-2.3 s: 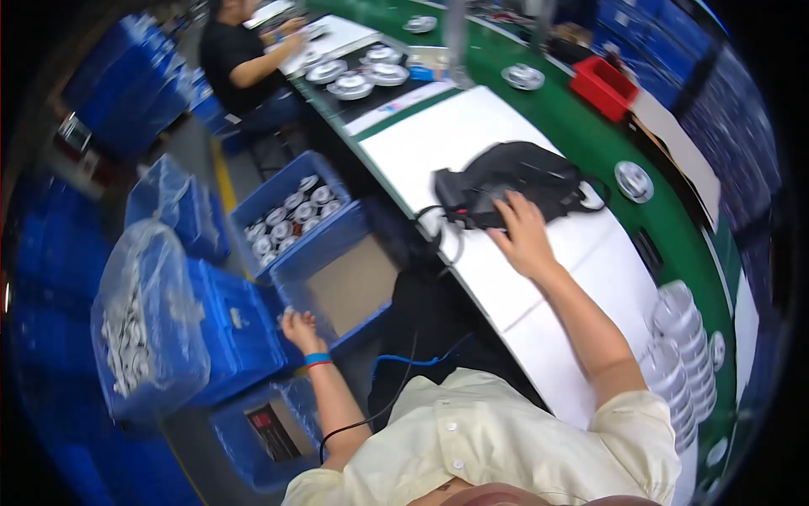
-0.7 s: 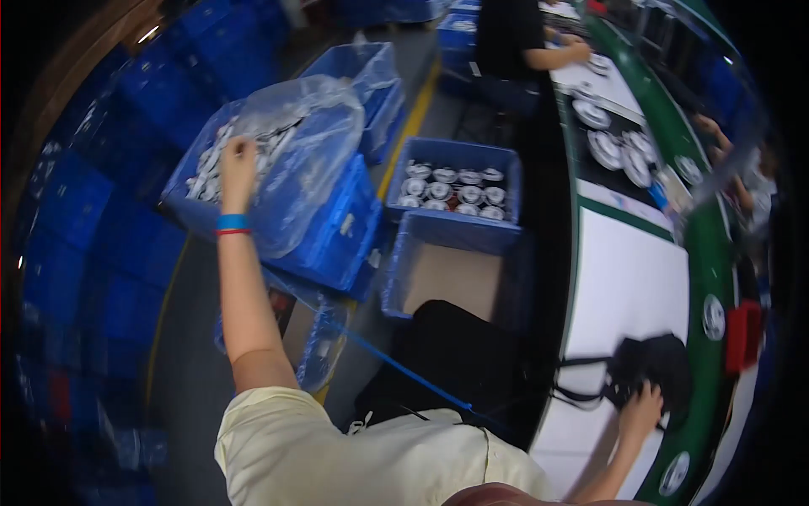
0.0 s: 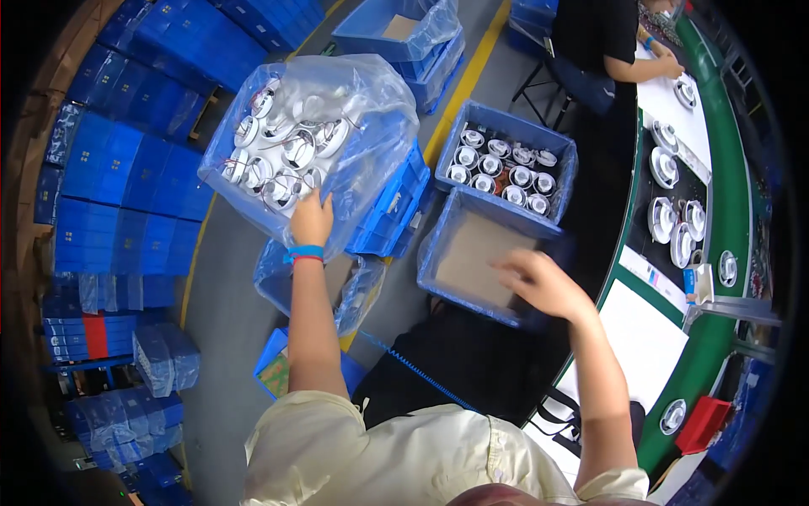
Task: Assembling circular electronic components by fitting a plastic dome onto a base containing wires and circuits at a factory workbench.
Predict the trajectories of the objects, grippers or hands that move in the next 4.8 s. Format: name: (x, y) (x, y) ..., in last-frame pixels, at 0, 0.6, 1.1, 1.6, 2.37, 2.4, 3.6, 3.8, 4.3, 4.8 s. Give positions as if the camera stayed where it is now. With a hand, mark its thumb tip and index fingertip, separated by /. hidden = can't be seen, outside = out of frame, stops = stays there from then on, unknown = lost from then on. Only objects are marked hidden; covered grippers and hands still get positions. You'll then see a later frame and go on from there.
plastic-lined blue crate of bases: (307, 145) (300, 141) (299, 139) (312, 155) (322, 155) (324, 153) (360, 183) (366, 185) (382, 197) (397, 211)
left hand: (331, 195)/(318, 194) (336, 211)/(328, 204) (346, 223)/(337, 219) (204, 154)/(205, 158) (224, 169)/(212, 179) (223, 174)/(210, 184) (287, 186)/(273, 191) (288, 188)/(275, 195) (297, 207)/(283, 213) (313, 171)/(315, 174)
right hand: (504, 281)/(499, 264) (348, 165)/(370, 160) (361, 170)/(375, 167) (384, 183)/(417, 164) (408, 174)/(428, 162) (409, 174)/(428, 163) (455, 234)/(486, 215) (454, 232)/(485, 213) (466, 260)/(490, 257) (479, 264)/(493, 274)

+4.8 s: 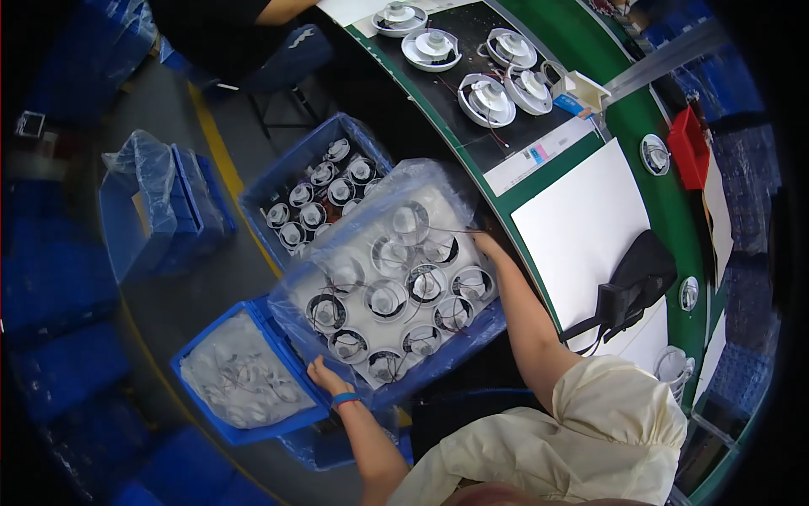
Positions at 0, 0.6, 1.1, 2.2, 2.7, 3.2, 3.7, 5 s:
black waist bag: (640, 275) (640, 275) (640, 275) (640, 275) (640, 275) (640, 275) (629, 269) (595, 215)
plastic-lined blue crate of bases: (389, 288) (380, 290) (410, 281) stops
round white base with wires: (654, 153) (654, 153) (654, 153) (654, 153) (654, 153) (654, 153) (654, 153) (678, 276)
left hand: (311, 364)/(309, 365) (325, 369)/(313, 367) (444, 328)/(439, 314) (552, 270)/(556, 258) (544, 256)/(547, 231) (553, 254)/(552, 231) (557, 258)/(561, 246) (631, 318)/(647, 295)
right hand: (454, 234)/(461, 228) (461, 230)/(474, 213) (503, 351)/(497, 331) (590, 364)/(600, 346) (589, 371)/(594, 361) (594, 360)/(600, 351) (635, 274)/(639, 269) (649, 255)/(648, 251)

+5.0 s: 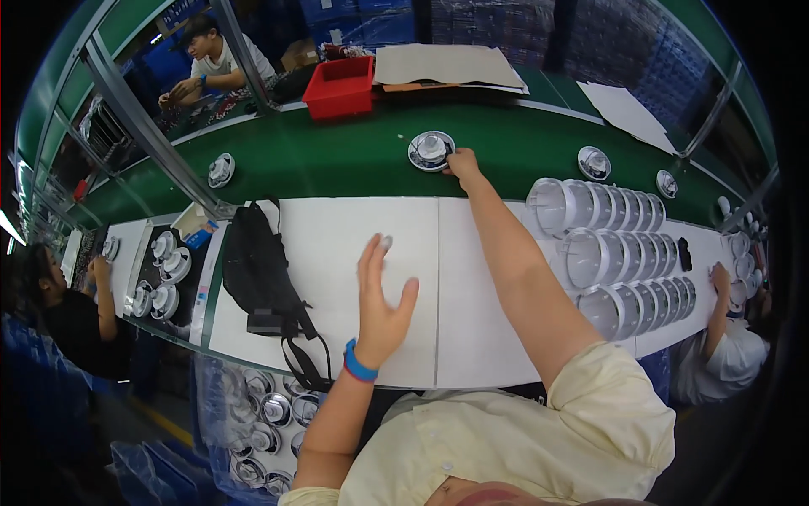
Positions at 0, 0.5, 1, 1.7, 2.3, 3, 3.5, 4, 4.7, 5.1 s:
round white base with wires: (431, 149) (420, 269) (415, 272) (412, 269) (403, 264) (415, 256) (414, 251) (414, 247) (417, 268) (425, 271)
white and clear plastic dome: (602, 312) (602, 312) (602, 312) (602, 312) (602, 312) (521, 307) (477, 270) (469, 292) (486, 275) (475, 278)
left hand: (404, 281)/(380, 242) (393, 267)/(401, 255) (399, 284)/(389, 261) (400, 284)/(389, 259) (445, 267)/(460, 232) (430, 259)/(427, 259) (442, 258)/(435, 255) (453, 265)/(448, 261) (402, 286)/(381, 259) (412, 291)/(399, 257)
right hand: (447, 159)/(446, 156) (449, 263)/(442, 258) (431, 292)/(431, 285) (430, 291)/(433, 284) (520, 324)/(527, 289) (524, 337)/(547, 280) (509, 255)/(476, 235) (492, 296)/(456, 252) (478, 298)/(479, 240) (470, 307)/(480, 242)

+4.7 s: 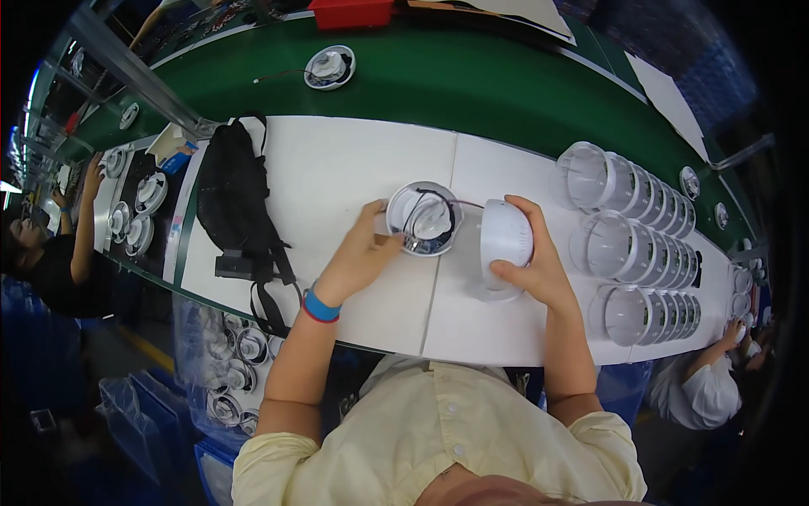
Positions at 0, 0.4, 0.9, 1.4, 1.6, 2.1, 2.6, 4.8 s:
round white base with wires: (423, 218) (433, 221) (437, 212) (438, 214) (455, 222) (436, 238) (426, 228) (377, 81)
white and clear plastic dome: (504, 244) (490, 244) (499, 236) (475, 222) (478, 221) (445, 236) (439, 225) (380, 91)
left hand: (402, 236)/(381, 198) (412, 241)/(403, 198) (422, 237)/(416, 191) (456, 245)/(439, 196) (466, 256)/(456, 196) (394, 197)/(445, 200) (393, 185)/(447, 195) (271, 201)/(261, 179)
right hand: (491, 272)/(503, 199) (479, 279)/(503, 201) (480, 276)/(509, 201) (454, 254)/(512, 197) (463, 254)/(508, 194) (432, 270)/(477, 201) (447, 202)/(446, 182) (385, 205)/(393, 169)

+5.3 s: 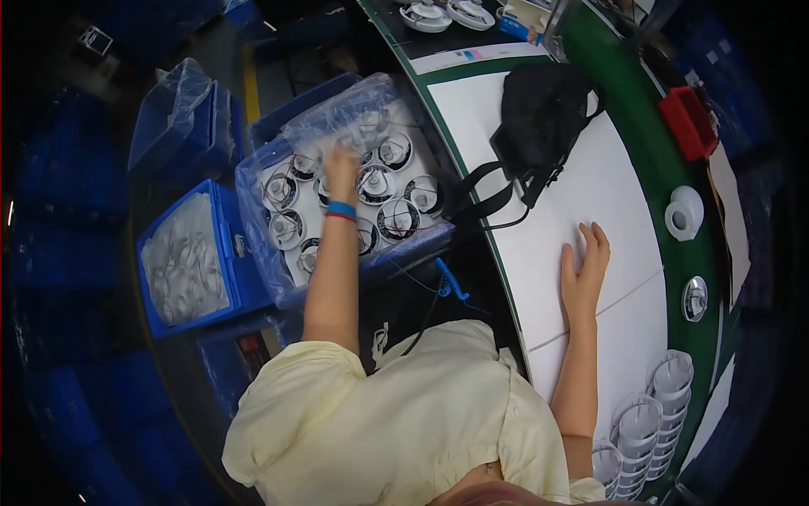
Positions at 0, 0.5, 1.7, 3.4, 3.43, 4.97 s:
round white base with wires: (398, 218) (398, 218) (447, 108) (600, 132) stops
round white base with wires: (423, 194) (423, 194) (423, 194) (634, 195) (636, 199) (631, 191)
round white base with wires: (375, 183) (375, 183) (374, 186) (373, 187) (377, 187) (596, 223)
round white base with wires: (394, 151) (394, 151) (394, 151) (394, 151) (394, 151) (375, 166)
left hand: (331, 148)/(335, 152) (394, 202)/(388, 205) (381, 205)/(376, 189) (384, 199)/(384, 199) (387, 198)/(386, 199) (378, 170)/(386, 167)
right hand: (567, 246)/(576, 224) (403, 178)/(392, 170) (479, 111)/(465, 107) (657, 205)/(651, 201) (659, 211)/(656, 208) (622, 236)/(603, 225)

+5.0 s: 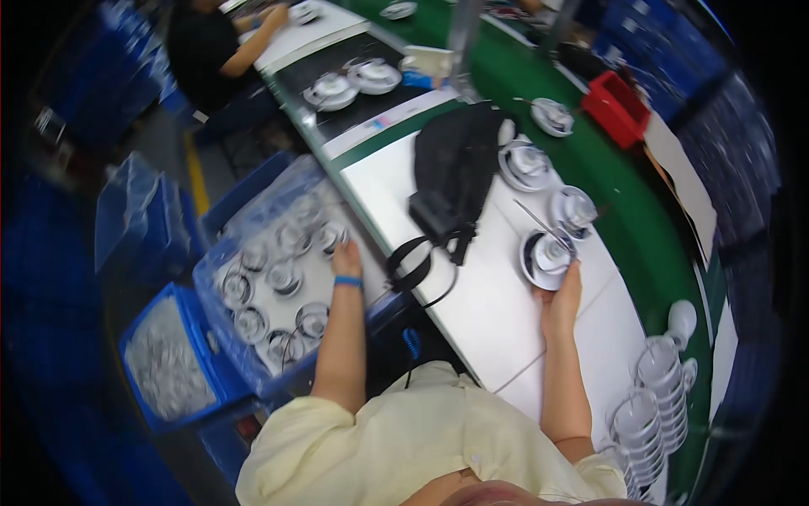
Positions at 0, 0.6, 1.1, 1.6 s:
round white base with wires: (546, 258) (530, 207) stops
round white base with wires: (332, 238) (436, 233) (606, 279) (614, 277)
left hand: (336, 241)/(344, 237) (429, 272)/(424, 240) (436, 255)/(446, 252) (291, 210)/(297, 210)
right hand: (577, 262)/(557, 255) (544, 253)/(550, 235) (631, 283)/(618, 277) (664, 294)/(669, 290)

